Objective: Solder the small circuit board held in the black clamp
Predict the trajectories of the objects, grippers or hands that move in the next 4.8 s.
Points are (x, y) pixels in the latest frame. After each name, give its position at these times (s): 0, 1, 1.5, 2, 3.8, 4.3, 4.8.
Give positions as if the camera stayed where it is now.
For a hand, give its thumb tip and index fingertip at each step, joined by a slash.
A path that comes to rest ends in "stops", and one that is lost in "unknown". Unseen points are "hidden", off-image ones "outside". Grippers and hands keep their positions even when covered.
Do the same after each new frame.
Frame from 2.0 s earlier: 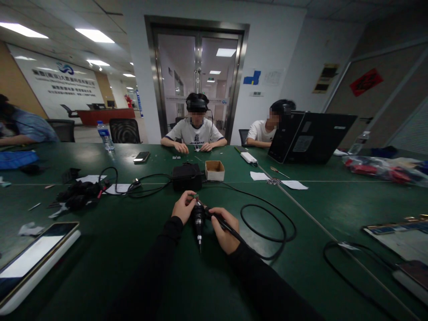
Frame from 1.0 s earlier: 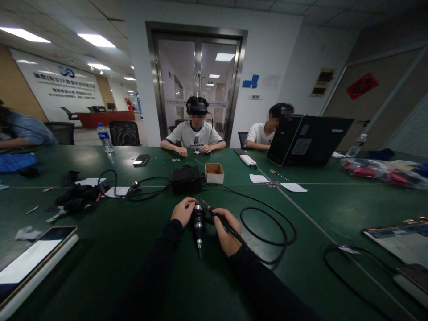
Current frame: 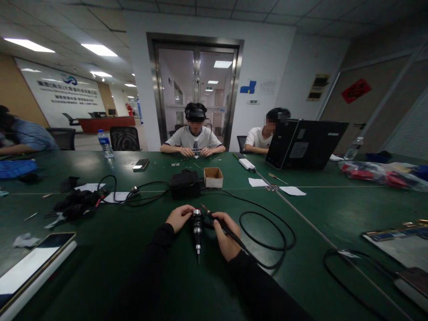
black corded soldering iron: (219, 221) (220, 221) (221, 221) (223, 219) (216, 255) stops
black cylindrical clamp tool with metal tip: (197, 227) (197, 227) (199, 231) (198, 231) hidden hidden outside
left hand: (192, 214)/(196, 213) (196, 206)/(199, 212) (204, 206)/(199, 212) (200, 209)/(197, 212) unknown
right hand: (216, 221)/(212, 218) (217, 220)/(213, 218) (218, 220)/(215, 217) (219, 219)/(216, 215) (219, 258)/(211, 247) stops

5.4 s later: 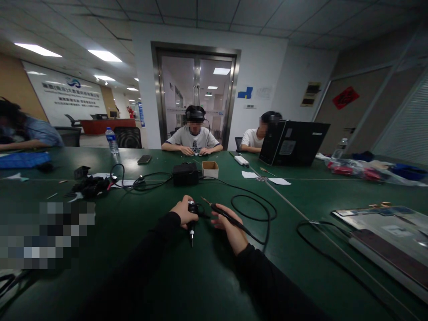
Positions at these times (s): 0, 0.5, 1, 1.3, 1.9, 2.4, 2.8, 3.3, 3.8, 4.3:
black corded soldering iron: (220, 211) (220, 210) (217, 209) (215, 208) (210, 212) stops
left hand: (197, 218)/(193, 203) (191, 192)/(189, 195) (192, 195)/(196, 198) (192, 197)/(194, 195) stops
right hand: (218, 214)/(216, 205) (218, 212)/(216, 204) (214, 211)/(212, 202) (213, 211)/(209, 201) (208, 215)/(203, 205) stops

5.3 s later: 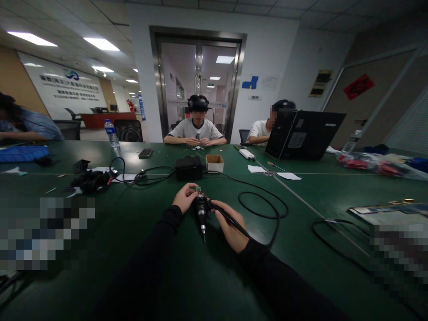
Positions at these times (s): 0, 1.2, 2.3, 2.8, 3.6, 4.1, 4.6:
black cylindrical clamp tool with metal tip: (202, 210) (205, 210) hidden hidden (172, 223) (198, 210) (198, 209)
left hand: (198, 193)/(198, 188) (210, 215)/(202, 197) unknown
right hand: (216, 211)/(211, 203) (223, 205)/(219, 197) stops

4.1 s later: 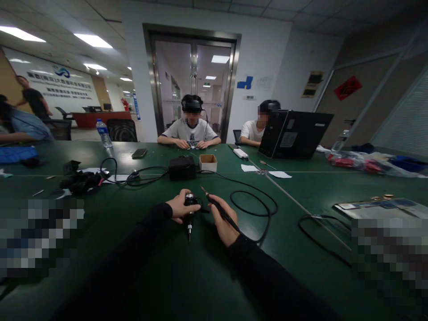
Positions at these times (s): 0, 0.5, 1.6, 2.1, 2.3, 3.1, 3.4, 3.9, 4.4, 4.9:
black corded soldering iron: (217, 205) (215, 204) (205, 205) stops
left hand: (199, 206)/(190, 194) (188, 188)/(192, 196) (190, 191)/(190, 187) (190, 191)/(189, 187) (190, 190)/(189, 187) (189, 191)/(189, 187) stops
right hand: (213, 205)/(209, 196) (213, 205)/(209, 196) (203, 208)/(197, 201) stops

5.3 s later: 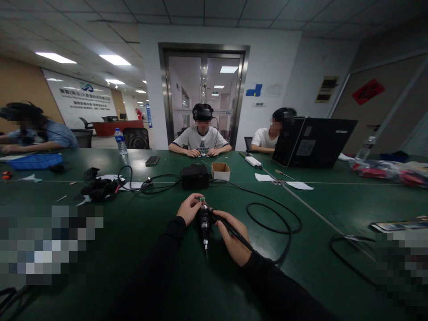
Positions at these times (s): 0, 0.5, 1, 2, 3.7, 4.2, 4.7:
black corded soldering iron: (221, 218) (222, 219) (222, 219) (222, 218) (229, 217) (226, 215) (239, 225)
left hand: (202, 204)/(203, 197) (203, 203)/(203, 197) (202, 203)/(203, 198) (203, 203)/(203, 198) (211, 177)/(215, 179) unknown
right hand: (219, 222)/(213, 213) (219, 222)/(213, 213) (220, 221)/(214, 213) (221, 222)/(215, 214) (226, 217)/(221, 210) stops

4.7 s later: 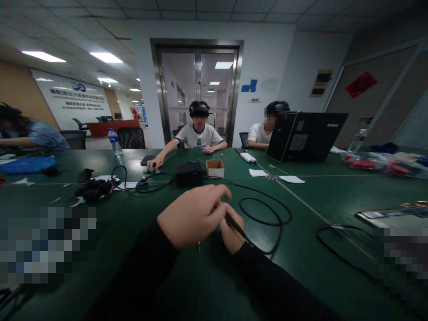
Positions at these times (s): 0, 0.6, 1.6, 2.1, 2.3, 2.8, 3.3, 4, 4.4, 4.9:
black corded soldering iron: (229, 219) (225, 212) (224, 213) (224, 213) (224, 213) (224, 214) (225, 212) (222, 211) (218, 212) (215, 214)
black cylindrical clamp tool with metal tip: (199, 244) (201, 218) hidden hidden hidden (143, 244) (197, 218) (200, 216) stops
left hand: (232, 209)/(232, 208) (204, 224)/(199, 205) unknown
right hand: (219, 212)/(214, 205) (220, 211)/(215, 205) (219, 212)/(215, 206) (219, 212)/(214, 207) (218, 212)/(214, 207) (219, 212)/(213, 207) (219, 211)/(214, 206) (218, 212)/(213, 206) (215, 214)/(210, 208) (212, 216)/(205, 209)

